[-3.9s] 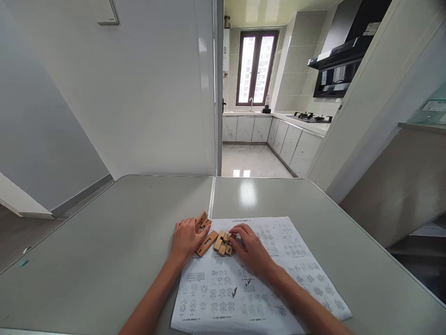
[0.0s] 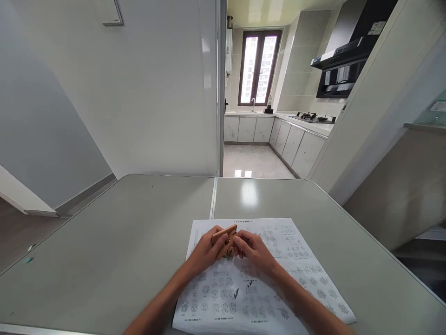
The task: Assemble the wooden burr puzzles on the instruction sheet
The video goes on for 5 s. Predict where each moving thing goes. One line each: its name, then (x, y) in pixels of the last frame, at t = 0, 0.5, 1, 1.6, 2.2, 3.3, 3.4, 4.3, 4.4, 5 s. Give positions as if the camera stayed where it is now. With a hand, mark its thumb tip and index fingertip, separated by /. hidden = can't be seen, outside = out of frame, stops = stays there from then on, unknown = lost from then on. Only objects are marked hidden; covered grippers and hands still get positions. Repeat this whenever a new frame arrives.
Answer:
dark wooden slat with side notch: (224, 232) (236, 233) (238, 225) (234, 228) (237, 226) (240, 222) (240, 222) (242, 224) (242, 225) (237, 228)
dark wooden slat with side notch: (227, 240) (226, 225) (225, 221) (234, 226) (247, 237) (249, 233) (251, 232) (253, 237) (252, 237) (248, 242)
dark wooden slat with long slot: hidden hidden hidden hidden (211, 239) (201, 220) (207, 220) (220, 221) stops
left hand: (227, 236)/(229, 241) (222, 226)/(225, 234) (223, 226)/(227, 235) (219, 227)/(226, 237) (214, 232)/(207, 236) (205, 219)/(207, 222) (210, 220)/(212, 222) (221, 223)/(227, 232) (224, 225)/(231, 232) (229, 229)/(229, 213)
right hand: (234, 238)/(237, 249) (242, 229)/(242, 238) (249, 222)/(240, 227) (245, 227)/(235, 233) (248, 222)/(239, 229) (250, 219)/(241, 225) (250, 218)/(241, 224) (254, 221)/(245, 227) (253, 221)/(244, 228) (248, 225)/(238, 229)

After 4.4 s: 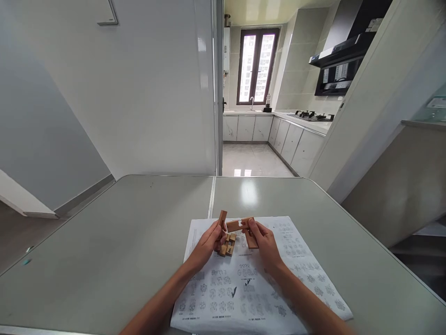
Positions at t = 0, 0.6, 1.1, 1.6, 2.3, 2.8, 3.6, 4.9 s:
dark wooden slat with side notch: (240, 224) (235, 227) (234, 228) (235, 225) (228, 232) (227, 234) (227, 229) (228, 230)
dark wooden slat with side notch: (250, 236) (245, 241) (245, 243) (246, 241) (236, 254) (238, 255) stops
left hand: (222, 225)/(229, 231) (226, 229)/(227, 212) (229, 233)/(233, 222) (228, 232)/(232, 216) (218, 226)/(225, 212) (220, 228)/(230, 220) (225, 233)/(234, 225) (230, 238)/(233, 227)
right hand: (251, 220)/(242, 227) (246, 224)/(236, 228) (244, 226)/(234, 229) (245, 226)/(241, 236) (232, 238)/(229, 247) (233, 239)/(228, 247) (232, 241)/(226, 247) (232, 242)/(224, 243)

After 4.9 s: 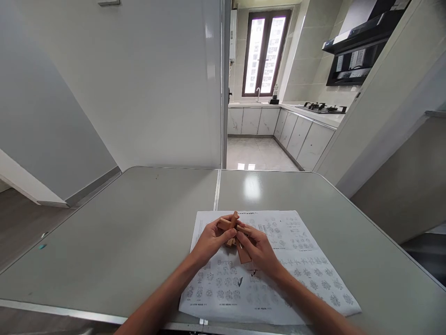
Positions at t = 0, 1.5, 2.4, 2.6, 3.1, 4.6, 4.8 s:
dark wooden slat with side notch: (234, 221) (226, 225) (230, 226) (232, 230) (232, 230) (223, 230) (223, 230)
dark wooden slat with side notch: (242, 249) (252, 236) (249, 224) (246, 224) (239, 236) (236, 229) (235, 229)
dark wooden slat with long slot: (227, 222) (226, 238) (228, 240) (229, 244) (232, 255) (229, 246) (228, 246)
left hand: (237, 229)/(239, 219) (225, 214)/(231, 223) (228, 216)/(232, 225) (232, 219)/(233, 228) (237, 228)/(236, 241) (228, 222)/(240, 224) (229, 224)/(236, 228)
right hand: (238, 233)/(229, 234) (248, 219)/(244, 222) (250, 216)/(243, 223) (247, 220)/(243, 227) (242, 232)/(235, 239) (239, 232)/(241, 235) (238, 234)/(238, 235)

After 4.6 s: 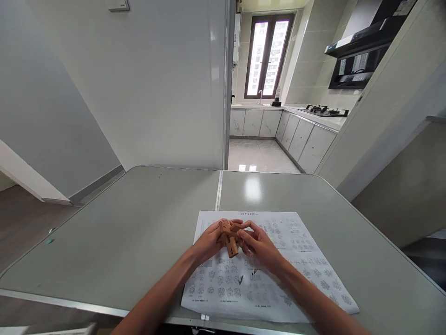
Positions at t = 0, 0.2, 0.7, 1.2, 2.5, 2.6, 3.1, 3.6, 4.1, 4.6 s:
dark wooden slat with side notch: (226, 229) (225, 228) (229, 227) (230, 233) (287, 210) stops
dark wooden slat with side notch: (238, 228) (237, 228) (230, 235) (227, 243) (284, 208) (287, 206) stops
dark wooden slat with long slot: (231, 244) (230, 244) (228, 247) (230, 253) (286, 211) (289, 210) (289, 211) stops
light notched wooden block: hidden hidden hidden hidden (226, 232) (226, 232) (226, 232) (226, 232) (222, 223) (225, 215)
light notched wooden block with dark mark: (238, 235) (238, 235) (238, 235) (238, 235) (238, 235) (238, 235) (238, 235) (238, 235) (241, 232) (251, 221)
left hand: (230, 221)/(242, 224) (231, 223)/(238, 227) (230, 221)/(236, 232) (233, 225)/(242, 235) (223, 216)/(221, 213) (230, 225)/(227, 213) (233, 249)/(233, 219) (230, 250)/(231, 224) (222, 226)/(224, 225) (223, 213)/(229, 223)
right hand: (241, 231)/(242, 234) (240, 233)/(240, 234) (240, 236)/(237, 238) (238, 240)/(233, 241) (278, 208)/(280, 209) (281, 207)/(283, 208) (283, 205)/(285, 208) (249, 223)/(249, 222) (240, 242)/(242, 224) (256, 216)/(255, 228)

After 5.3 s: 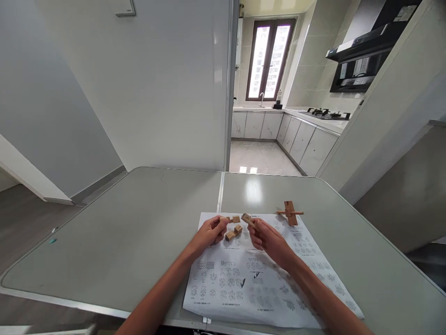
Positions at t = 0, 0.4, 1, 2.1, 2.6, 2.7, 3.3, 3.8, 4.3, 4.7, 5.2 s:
light notched wooden block: (231, 220) (225, 221) (233, 231) (235, 232) (235, 232) (235, 232) (219, 234) hidden hidden hidden hidden
light notched wooden block: (233, 233) (233, 233) (233, 233) (233, 233) (233, 233) (233, 233) (233, 233) (234, 232) (244, 227) (245, 232) (244, 237)
light notched wooden block with dark mark: (249, 221) (244, 223) (243, 235) (244, 236) (244, 239) (244, 239) (244, 227) (246, 224) (246, 231) (245, 233) (246, 240)
left hand: (228, 218)/(225, 229) (224, 214)/(222, 221) (237, 232)/(240, 235) (241, 232)/(245, 236) (240, 231)/(242, 239) (240, 231)/(241, 238) (222, 221)/(222, 226) (237, 242)/(231, 232) (235, 227)/(238, 228) (235, 226)/(237, 228) (236, 231)/(240, 231)
right hand: (257, 221)/(250, 227) (252, 227)/(247, 228) (243, 237)/(240, 233) (245, 235)/(245, 236) (246, 239)/(245, 234) (246, 238)/(245, 234) (251, 223)/(250, 227) (254, 220)/(252, 225) (250, 226)/(247, 232) (249, 229)/(245, 235) (248, 231)/(246, 238)

